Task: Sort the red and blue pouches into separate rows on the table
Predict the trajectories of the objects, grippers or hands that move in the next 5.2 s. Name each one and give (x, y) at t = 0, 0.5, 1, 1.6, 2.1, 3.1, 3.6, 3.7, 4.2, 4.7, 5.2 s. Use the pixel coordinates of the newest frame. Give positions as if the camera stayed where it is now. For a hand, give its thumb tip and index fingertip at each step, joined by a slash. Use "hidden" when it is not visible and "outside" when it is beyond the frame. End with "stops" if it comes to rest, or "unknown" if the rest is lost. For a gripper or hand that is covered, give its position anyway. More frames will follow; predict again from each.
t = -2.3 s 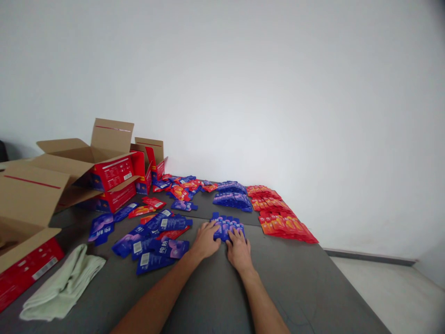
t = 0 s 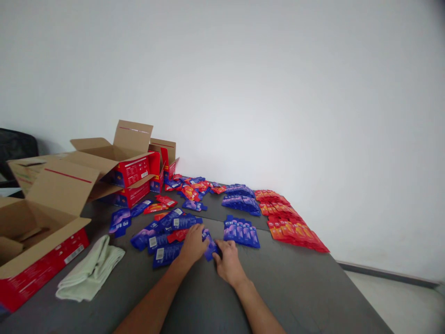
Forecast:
blue pouch: (208, 244) (209, 239) (214, 242) (220, 239) (225, 231) (227, 226) (224, 228) stops
left hand: (206, 241)/(206, 227) (204, 236)/(204, 218) (214, 235)/(213, 231) (216, 233)/(215, 231) (219, 237)/(217, 238) (226, 241)/(230, 231) (208, 249)/(211, 240) (202, 251)/(203, 241) (194, 244)/(195, 240) (198, 249)/(200, 243) (195, 245)/(198, 244)
right hand: (218, 255)/(214, 241) (216, 247)/(217, 239) (223, 240)/(222, 248) (232, 236)/(227, 240) (238, 236)/(234, 232) (239, 244)/(237, 233) (233, 242)/(230, 231) (229, 244)/(225, 234) (222, 248)/(215, 243) stops

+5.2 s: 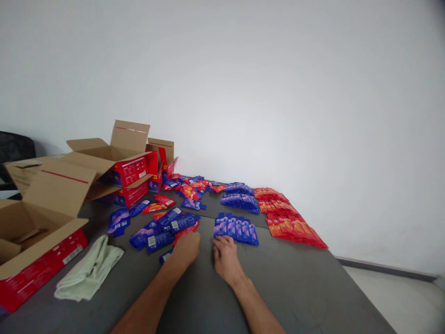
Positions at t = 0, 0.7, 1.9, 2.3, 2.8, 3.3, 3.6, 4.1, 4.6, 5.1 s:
blue pouch: (167, 257) (213, 245) (214, 225) (219, 226) (219, 224) (220, 222) (219, 222) (224, 222) stops
left hand: (193, 243)/(197, 242) (209, 230)/(209, 227) (209, 236)/(215, 225) (211, 238)/(216, 224) (221, 237)/(224, 230) (223, 237)/(225, 229) (223, 238)/(226, 230) (228, 236)/(232, 229) (228, 237)/(231, 226) (195, 230)/(194, 220)
right hand: (219, 247)/(211, 243) (219, 237)/(220, 242) (231, 242)/(231, 227) (229, 242)/(229, 230) (230, 243)/(230, 230) (237, 240)/(239, 225) (239, 241)/(239, 229) (244, 239)/(244, 228) (243, 239)/(245, 226) (225, 243)/(223, 229)

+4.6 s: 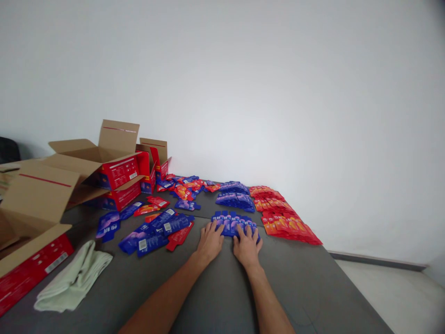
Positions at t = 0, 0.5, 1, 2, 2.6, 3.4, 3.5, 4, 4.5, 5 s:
blue pouch: (177, 224) (177, 221) (198, 220) (209, 244) (213, 234) (209, 223) (210, 223) (215, 221) (214, 221) (210, 223)
left hand: (222, 237)/(225, 226) (188, 231)/(187, 221) (194, 223)/(198, 222) (206, 226)/(210, 235) (215, 240)/(214, 239) (205, 229)/(209, 224) (204, 230)/(209, 223) (219, 236)/(223, 226) (217, 239)/(222, 224) (175, 228)/(177, 218)
right hand: (237, 238)/(239, 225) (219, 244)/(216, 230) (218, 241)/(215, 231) (217, 237)/(217, 245) (223, 237)/(223, 242) (236, 238)/(235, 226) (236, 240)/(235, 226) (237, 239)/(237, 228) (235, 239)/(235, 225) (214, 244)/(210, 231)

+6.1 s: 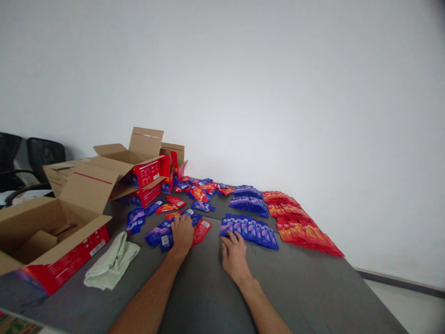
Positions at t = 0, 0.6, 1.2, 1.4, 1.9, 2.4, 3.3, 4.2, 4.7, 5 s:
blue pouch: (186, 214) (188, 215) (196, 219) (207, 219) (223, 237) (223, 238) (223, 239) (221, 244) (246, 227) (263, 229)
left hand: (189, 222)/(191, 221) (188, 224)/(191, 224) (191, 221)/(193, 218) (198, 221)/(201, 218) (215, 235)/(218, 230) (218, 235)/(216, 233) (216, 234)/(216, 231) (217, 226)/(212, 220) (247, 238)/(243, 233) (260, 238)/(258, 228)
right hand: (227, 246)/(222, 238) (226, 246)/(219, 240) (226, 246)/(220, 240) (228, 243)/(224, 233) (233, 237)/(234, 235) (237, 236)/(237, 241) (236, 237)/(237, 247) (233, 244)/(234, 253) (252, 232)/(250, 236) (269, 242)/(269, 231)

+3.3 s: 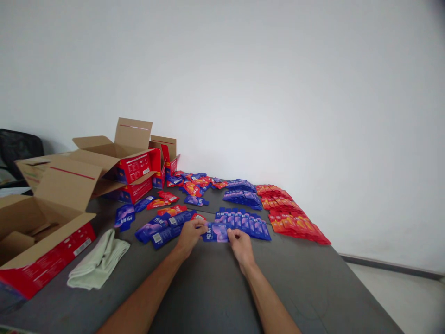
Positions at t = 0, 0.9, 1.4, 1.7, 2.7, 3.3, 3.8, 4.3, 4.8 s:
blue pouch: (216, 233) (213, 237) (237, 220) (253, 221) (258, 224) stops
blue pouch: (180, 219) (180, 219) (180, 219) (180, 219) (180, 219) (180, 219) (184, 216) (196, 211) (211, 219)
left hand: (209, 228)/(209, 225) (209, 220)/(205, 215) (240, 231)/(236, 226) (253, 230)/(251, 221) (259, 235)/(259, 226) (197, 228)/(200, 221) (181, 221)/(182, 219) (186, 213)/(191, 217) (207, 232)/(208, 227)
right hand: (229, 230)/(230, 239) (226, 238)/(226, 246) (245, 225)/(243, 229) (261, 234)/(262, 223) (267, 237)/(265, 227) (218, 237)/(215, 225) (206, 236)/(202, 225) (207, 230)/(205, 223) (211, 230)/(213, 232)

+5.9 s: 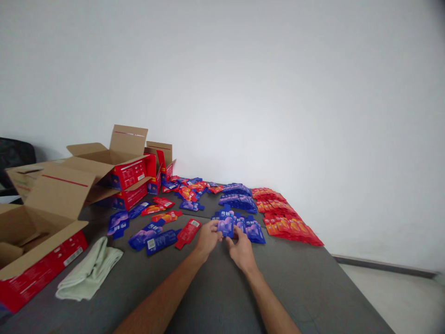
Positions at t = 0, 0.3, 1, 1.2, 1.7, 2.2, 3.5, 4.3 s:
blue pouch: (226, 223) (241, 222) (247, 225) stops
blue pouch: (161, 242) (161, 242) (161, 242) (161, 242) (161, 242) (161, 242) (192, 222) (218, 223)
left hand: (223, 234)/(223, 223) (240, 235)/(242, 226) (244, 237)/(241, 226) (246, 238)/(242, 226) (231, 238)/(229, 225) (192, 245)/(193, 229) (183, 225)/(187, 228) (218, 238)/(217, 230)
right hand: (229, 237)/(233, 226) (246, 235)/(248, 225) (252, 237)/(255, 227) (251, 237)/(255, 227) (242, 236)/(248, 224) (204, 239)/(205, 226) (204, 241)/(199, 233) (224, 234)/(225, 236)

